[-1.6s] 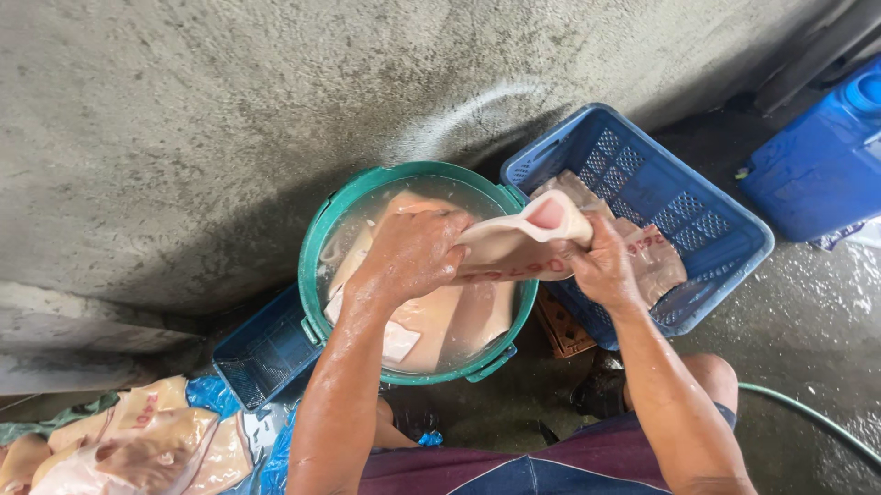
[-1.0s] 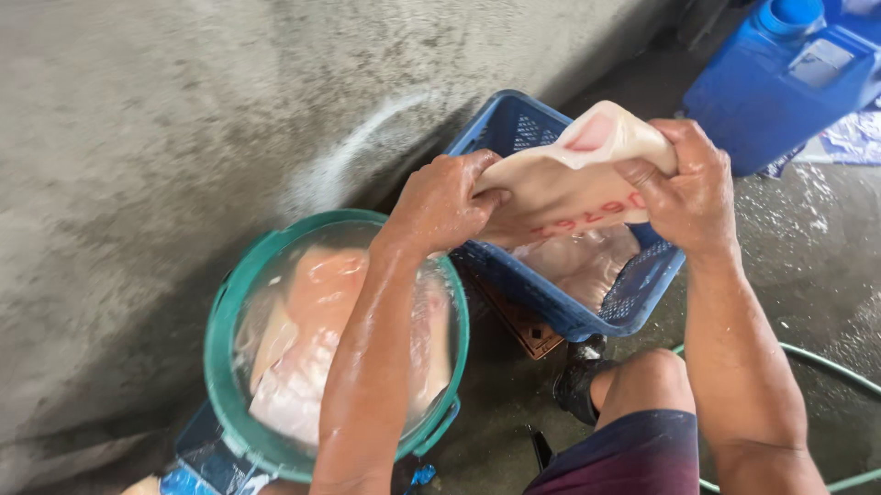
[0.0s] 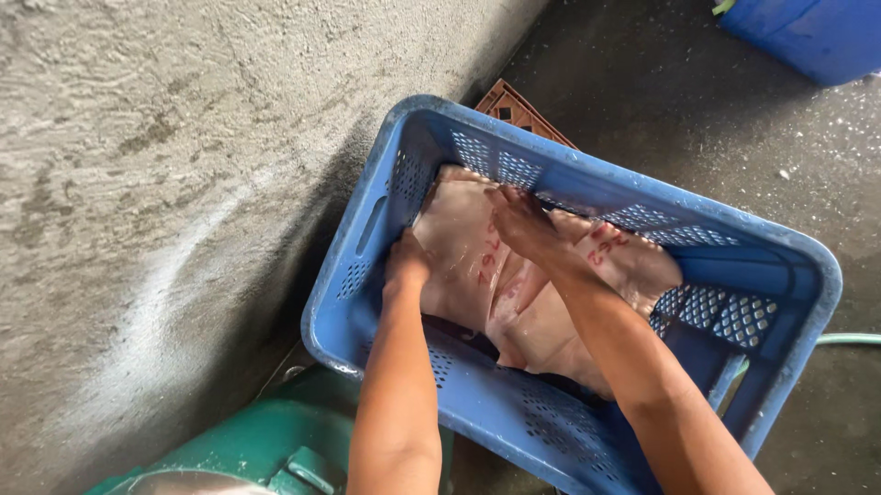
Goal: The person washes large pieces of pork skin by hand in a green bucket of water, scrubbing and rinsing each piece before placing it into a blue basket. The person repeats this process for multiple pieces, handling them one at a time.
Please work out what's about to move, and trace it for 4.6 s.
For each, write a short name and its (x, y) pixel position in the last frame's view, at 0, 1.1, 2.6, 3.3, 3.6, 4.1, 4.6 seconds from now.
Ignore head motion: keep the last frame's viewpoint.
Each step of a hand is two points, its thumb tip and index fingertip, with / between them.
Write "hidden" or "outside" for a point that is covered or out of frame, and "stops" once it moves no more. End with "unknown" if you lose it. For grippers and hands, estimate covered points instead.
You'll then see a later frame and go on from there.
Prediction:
pork skin with red stamped numbers: (463, 254) (436, 284) stops
left hand: (432, 253)/(412, 231) outside outside outside outside outside outside/(203, 450)
right hand: (495, 213)/(489, 190) (284, 474)/(280, 423) outside outside outside/(172, 478) outside (325, 448)/(303, 404)

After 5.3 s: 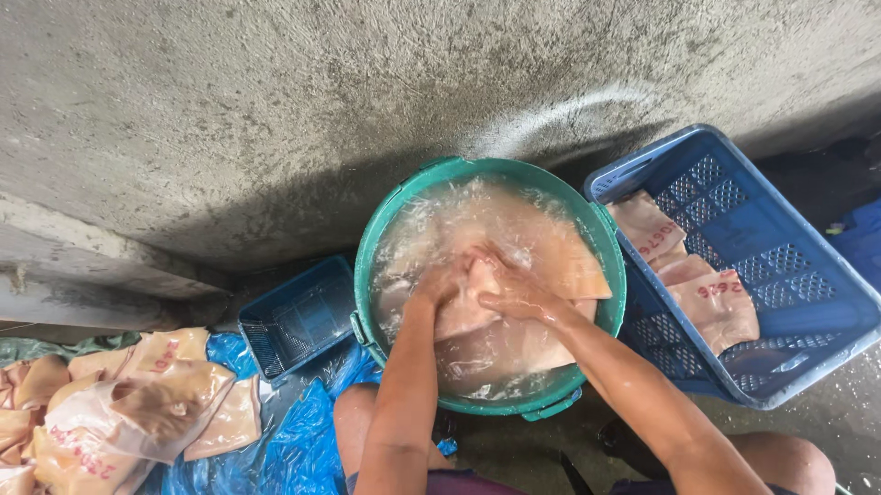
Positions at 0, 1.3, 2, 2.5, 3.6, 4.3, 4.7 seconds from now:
large pork skin sheet: (509, 268) (480, 292) (495, 281) (486, 286) (492, 285) (497, 294) (496, 256)
left hand: (480, 270)/(449, 243) (433, 258)/(433, 258) (433, 260)/(437, 260) (428, 256)/(427, 259) (447, 274)/(436, 262) (482, 277)/(464, 250) (440, 259)/(450, 238)
right hand: (486, 301)/(481, 253) (470, 293)/(465, 262) (452, 315)/(438, 282) (472, 302)/(464, 267) (482, 303)/(483, 263) (510, 292)/(528, 244) (493, 312)/(488, 282)

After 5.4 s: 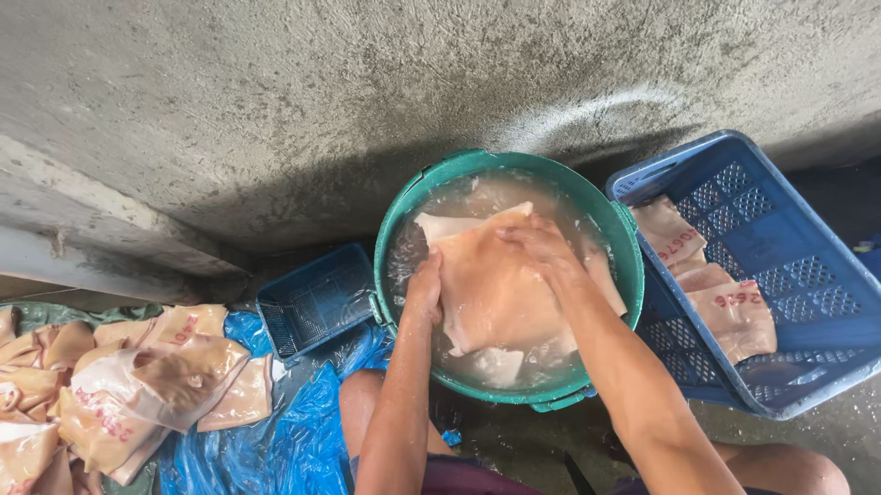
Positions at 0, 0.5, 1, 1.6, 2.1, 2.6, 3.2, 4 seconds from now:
large pork skin sheet: (496, 282) (492, 254) (502, 280) (498, 283) (501, 273) (495, 284) (489, 265) (491, 253)
left hand: (435, 246)/(441, 250) (478, 283)/(463, 266) (447, 247)/(414, 232) (424, 235)/(427, 237) (396, 232)/(434, 222) (413, 229)/(441, 223) (429, 200)/(432, 191) (449, 241)/(449, 243)
right hand: (500, 229)/(503, 215) (536, 274)/(542, 262) (573, 261)/(566, 246) (464, 249)/(470, 222) (444, 257)/(443, 231) (466, 242)/(474, 221) (512, 245)/(507, 245) (467, 258)/(469, 225)

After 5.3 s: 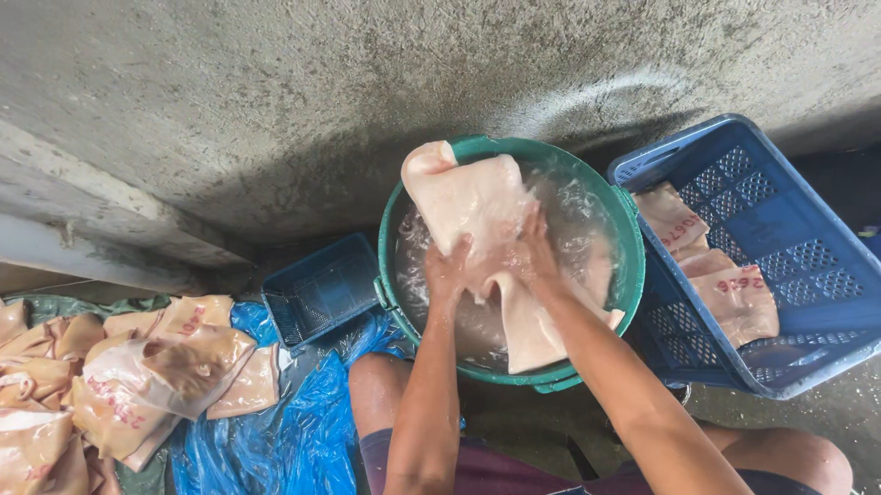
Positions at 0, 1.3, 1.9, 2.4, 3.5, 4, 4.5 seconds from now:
large pork skin sheet: (496, 247) (514, 238) (545, 210) (521, 199) (549, 255) (687, 258) outside
left hand: (466, 238)/(460, 231) (479, 249)/(470, 249) (541, 224)/(520, 208) (525, 256)/(490, 239) (584, 226)/(549, 181) (622, 274)/(602, 172) (810, 234)/(813, 156)
right hand: (504, 243)/(511, 220) (484, 293)/(499, 265) (563, 239)/(566, 212) (528, 255)/(565, 215) (579, 259)/(580, 238) (711, 253)/(721, 217) outside

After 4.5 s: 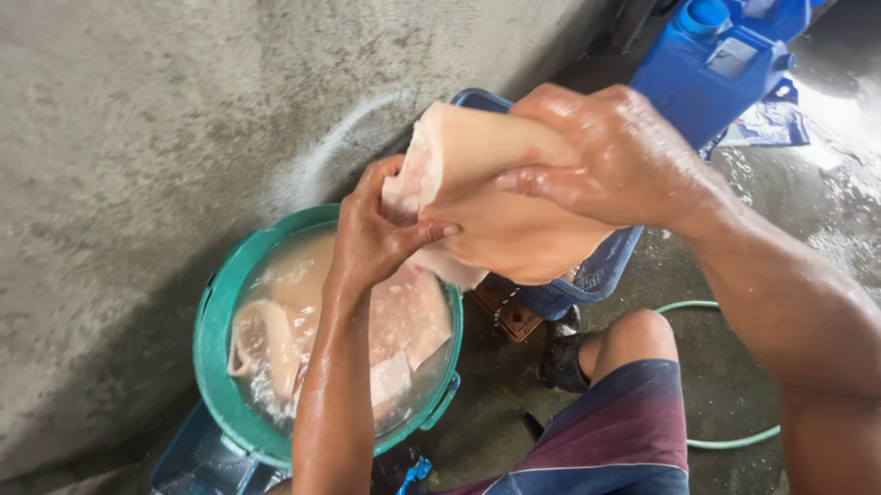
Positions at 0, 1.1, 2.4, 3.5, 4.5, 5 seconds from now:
large pork skin sheet: (502, 199) (530, 227) (521, 217) stops
small pork skin piece: (264, 344) (264, 344) (264, 344) (254, 338) (349, 335) (337, 332)
left hand: (454, 227)/(421, 164) (506, 227)/(483, 208) (434, 220)/(415, 168) (288, 317)/(293, 306) (342, 379)/(329, 367) (319, 355)/(310, 353)
right hand: (511, 183)/(516, 128) (530, 200)/(537, 188) (444, 209)/(444, 178) (347, 285)/(324, 301) (350, 311)/(348, 281) (337, 333)/(334, 302)

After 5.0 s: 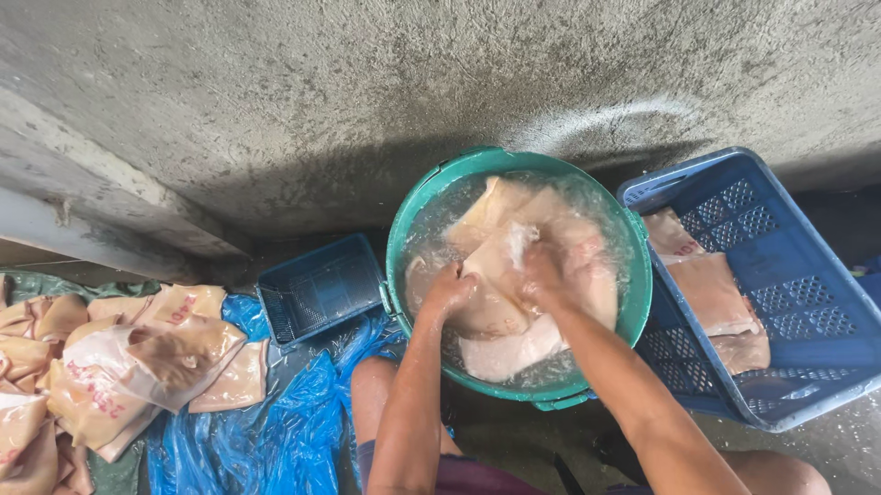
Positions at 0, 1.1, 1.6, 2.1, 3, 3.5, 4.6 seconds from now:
small pork skin piece: (509, 268) (516, 263) (522, 260) (526, 267) (519, 277) (533, 268) (519, 260)
left hand: (475, 274)/(462, 267) (477, 267)/(476, 264) (488, 277)/(478, 254) (477, 256)/(493, 243) (473, 279)/(470, 273) (473, 278)/(473, 259) (471, 269)/(473, 262)
right hand: (503, 268)/(513, 243) (529, 243)/(550, 206) (512, 276)/(518, 245) (523, 271)/(518, 254) (516, 271)/(526, 235) (495, 316)/(496, 269) (501, 284)/(498, 259)

